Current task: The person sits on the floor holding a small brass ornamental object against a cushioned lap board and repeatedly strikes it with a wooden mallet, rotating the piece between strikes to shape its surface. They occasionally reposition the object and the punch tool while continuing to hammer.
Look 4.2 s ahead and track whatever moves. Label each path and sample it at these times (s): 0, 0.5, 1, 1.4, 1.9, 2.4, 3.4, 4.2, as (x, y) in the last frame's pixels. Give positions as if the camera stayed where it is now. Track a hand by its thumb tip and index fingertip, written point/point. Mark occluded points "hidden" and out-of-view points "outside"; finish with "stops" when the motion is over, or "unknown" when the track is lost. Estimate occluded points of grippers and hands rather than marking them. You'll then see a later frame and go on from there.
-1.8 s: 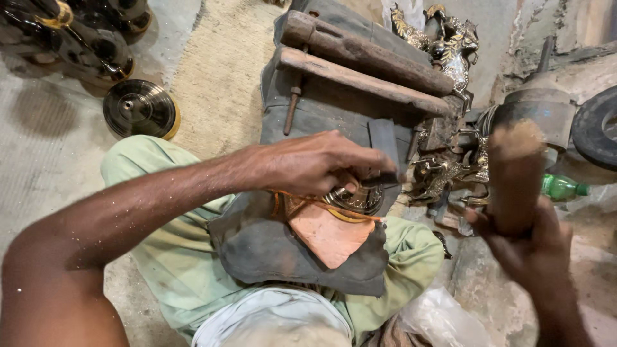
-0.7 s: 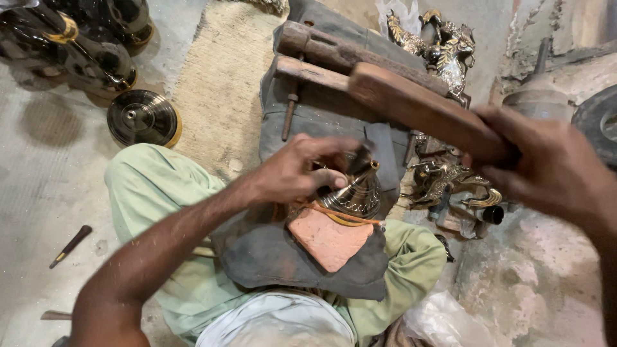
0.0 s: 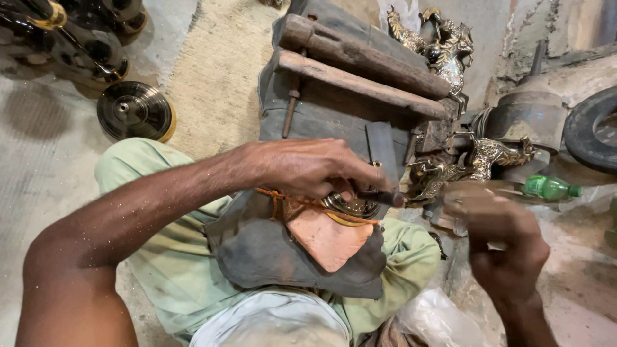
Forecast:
wooden mallet stick: (477, 212) (475, 214) (479, 211) (517, 146) (448, 140) (407, 78) (428, 175) (427, 162)
dark metal punch: (380, 197) (382, 190) (373, 188) (366, 169) (357, 151) (315, 137) (360, 189) (377, 175)
left hand: (344, 191)/(386, 190) (335, 181)/(395, 187) (340, 187)/(381, 180) (344, 184)/(379, 161) (343, 175)/(363, 137) (325, 169)/(319, 135) (364, 202)/(363, 178) (359, 189)/(392, 160)
right hand: (478, 221)/(500, 202) (493, 224)/(516, 210) (491, 212)/(509, 199) (495, 179)/(534, 156) (487, 173)/(494, 133) (469, 117)/(452, 93) (463, 201)/(472, 171) (443, 192)/(455, 168)

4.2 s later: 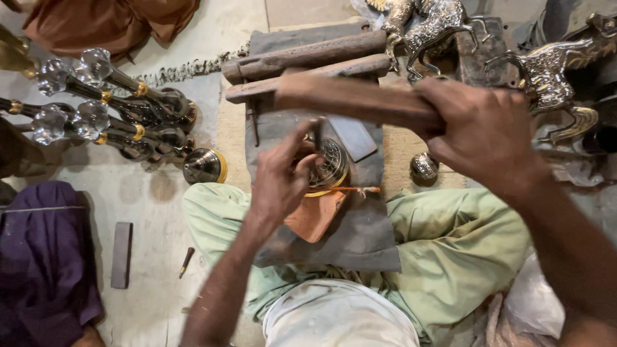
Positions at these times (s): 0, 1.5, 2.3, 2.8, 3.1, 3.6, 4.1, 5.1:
wooden mallet stick: (381, 104) (317, 95) (400, 83) (386, 112) (351, 99) (335, 110) (313, 80) (437, 80)
dark metal punch: (317, 138) (290, 155) (330, 144) (328, 144) (299, 147) (292, 161) (286, 151) (317, 152)
left hand: (311, 157)/(317, 118) (307, 164)/(283, 144) (315, 164)/(335, 128) (306, 162)/(330, 126) (302, 166)/(294, 133) (304, 170)/(283, 152) (298, 163)/(279, 138) (297, 165)/(316, 137)
right hand: (418, 127)/(419, 95) (382, 102)/(352, 75) (432, 110)/(439, 83) (415, 138)/(419, 109) (411, 122)/(396, 83) (387, 103)/(365, 75) (387, 82)/(355, 58) (443, 109)/(443, 88)

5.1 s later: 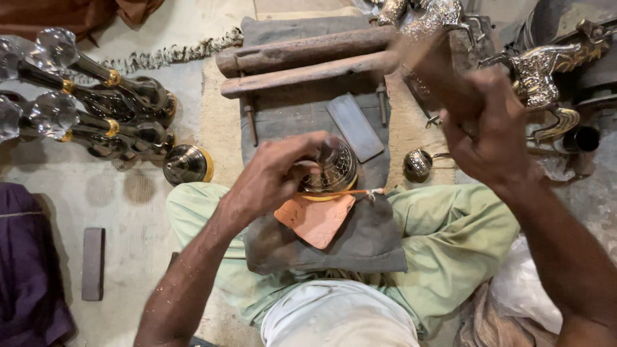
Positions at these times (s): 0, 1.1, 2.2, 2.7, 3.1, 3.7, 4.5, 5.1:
wooden mallet stick: (448, 82) (365, 27) (419, 92) (379, 72) (343, 60) (352, 47) (406, 66) (342, 39)
dark metal punch: (326, 156) (286, 146) (306, 147) (285, 149) (282, 145) (288, 137) (310, 145) (283, 137)
left hand: (303, 170)/(326, 141) (299, 161)/(281, 130) (301, 160)/(305, 134) (298, 163)/(284, 136) (298, 165)/(280, 132) (300, 159)/(290, 127) (299, 157)/(312, 136) (298, 159)/(287, 130)
right hand: (452, 111)/(456, 91) (434, 66)/(416, 32) (449, 95)/(436, 64) (410, 79)/(382, 34) (408, 73)/(382, 36) (418, 79)/(407, 43) (434, 99)/(437, 66) (424, 72)/(399, 49)

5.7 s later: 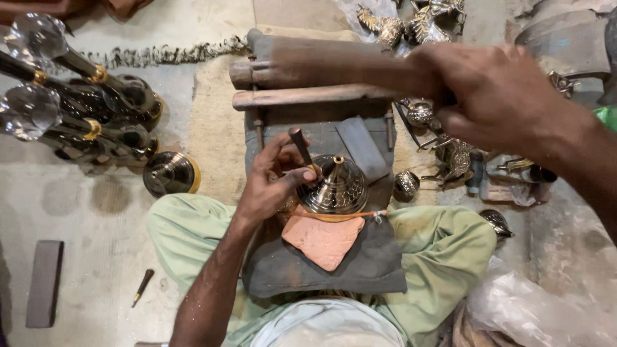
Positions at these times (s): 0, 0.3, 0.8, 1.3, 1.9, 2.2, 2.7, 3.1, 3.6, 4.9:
wooden mallet stick: (376, 72) (409, 98) (442, 139) (379, 67) (394, 95) (390, 175) (385, 188) (387, 169) (409, 173) (413, 124)
dark metal punch: (304, 151) (323, 157) (333, 169) (311, 141) (302, 113) (324, 122) (329, 124) (335, 125) (287, 118) (358, 169)
left hand: (312, 174)/(307, 140) (318, 177)/(329, 147) (314, 177)/(342, 159) (316, 166)/(313, 124) (315, 128)/(317, 117) (348, 155)/(333, 135) (348, 155)/(323, 146) (351, 154)/(322, 151) (320, 146)/(294, 134) (347, 188)/(358, 152)
right hand: (447, 106)/(427, 78) (465, 131)/(446, 86) (468, 130)/(483, 112) (449, 107)/(431, 79) (414, 147)/(410, 114) (380, 209)/(378, 176) (377, 218)/(368, 193) (374, 207)/(372, 177) (389, 195)/(393, 177) (439, 155)/(446, 115)

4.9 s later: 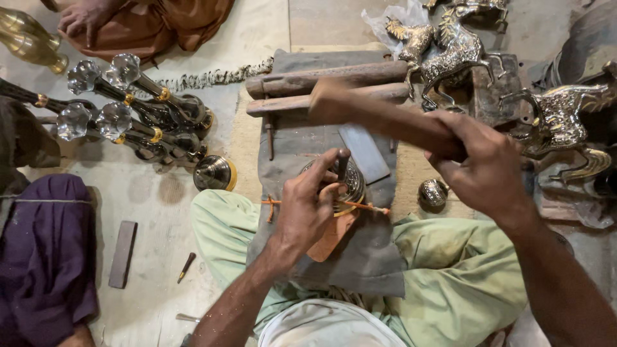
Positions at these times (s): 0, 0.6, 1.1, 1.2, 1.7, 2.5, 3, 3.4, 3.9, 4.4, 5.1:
wooden mallet stick: (400, 122) (421, 163) (441, 163) (472, 148) (402, 138) (398, 137) (455, 176) (432, 196) (470, 144) (354, 129) (412, 155)
dark metal punch: (342, 167) (367, 172) (371, 174) (371, 175) (339, 170) (338, 169) (367, 183) (367, 181) (355, 172) (307, 177) (344, 169)
left hand: (333, 185)/(340, 150) (347, 186)/(370, 156) (349, 193)/(378, 162) (347, 191)/(377, 162) (335, 185)/(338, 155) (320, 188)/(338, 153) (344, 199)/(372, 171) (342, 197)/(372, 173) (336, 192)/(355, 167) (324, 193)/(305, 166) (326, 190)/(346, 157)
right hand: (431, 155)/(433, 112) (444, 189)/(452, 163) (435, 196)/(454, 177) (435, 192)/(454, 169) (444, 150)/(440, 125) (440, 164)/(440, 138) (434, 211)/(448, 192) (436, 222)/(450, 204) (444, 181)/(454, 159) (415, 136)/(398, 116) (437, 182)/(446, 147)

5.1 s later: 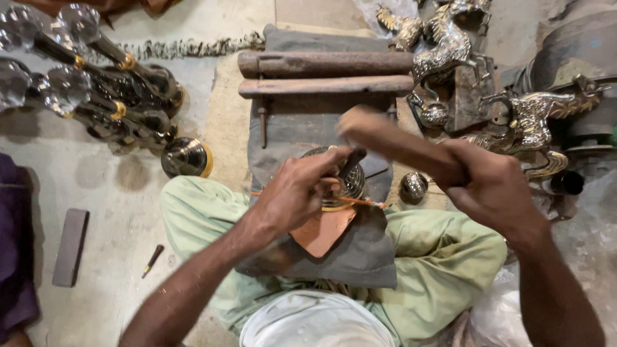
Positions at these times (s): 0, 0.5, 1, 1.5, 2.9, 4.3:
wooden mallet stick: (413, 151) (466, 197) (432, 189) (408, 99) (438, 184) (533, 201)
dark metal punch: (350, 163) (359, 182) (360, 181) (318, 161) (336, 160) (355, 176)
left hand: (328, 183)/(354, 150) (342, 194)/(374, 173) (340, 190)/(361, 174) (322, 181)/(318, 145) (328, 179)/(345, 145) (333, 194)/(374, 177)
right hand: (436, 179)/(447, 145) (425, 217)/(452, 205) (439, 193)/(459, 179) (449, 142)/(438, 113) (438, 215)/(457, 186) (449, 205)/(483, 186)

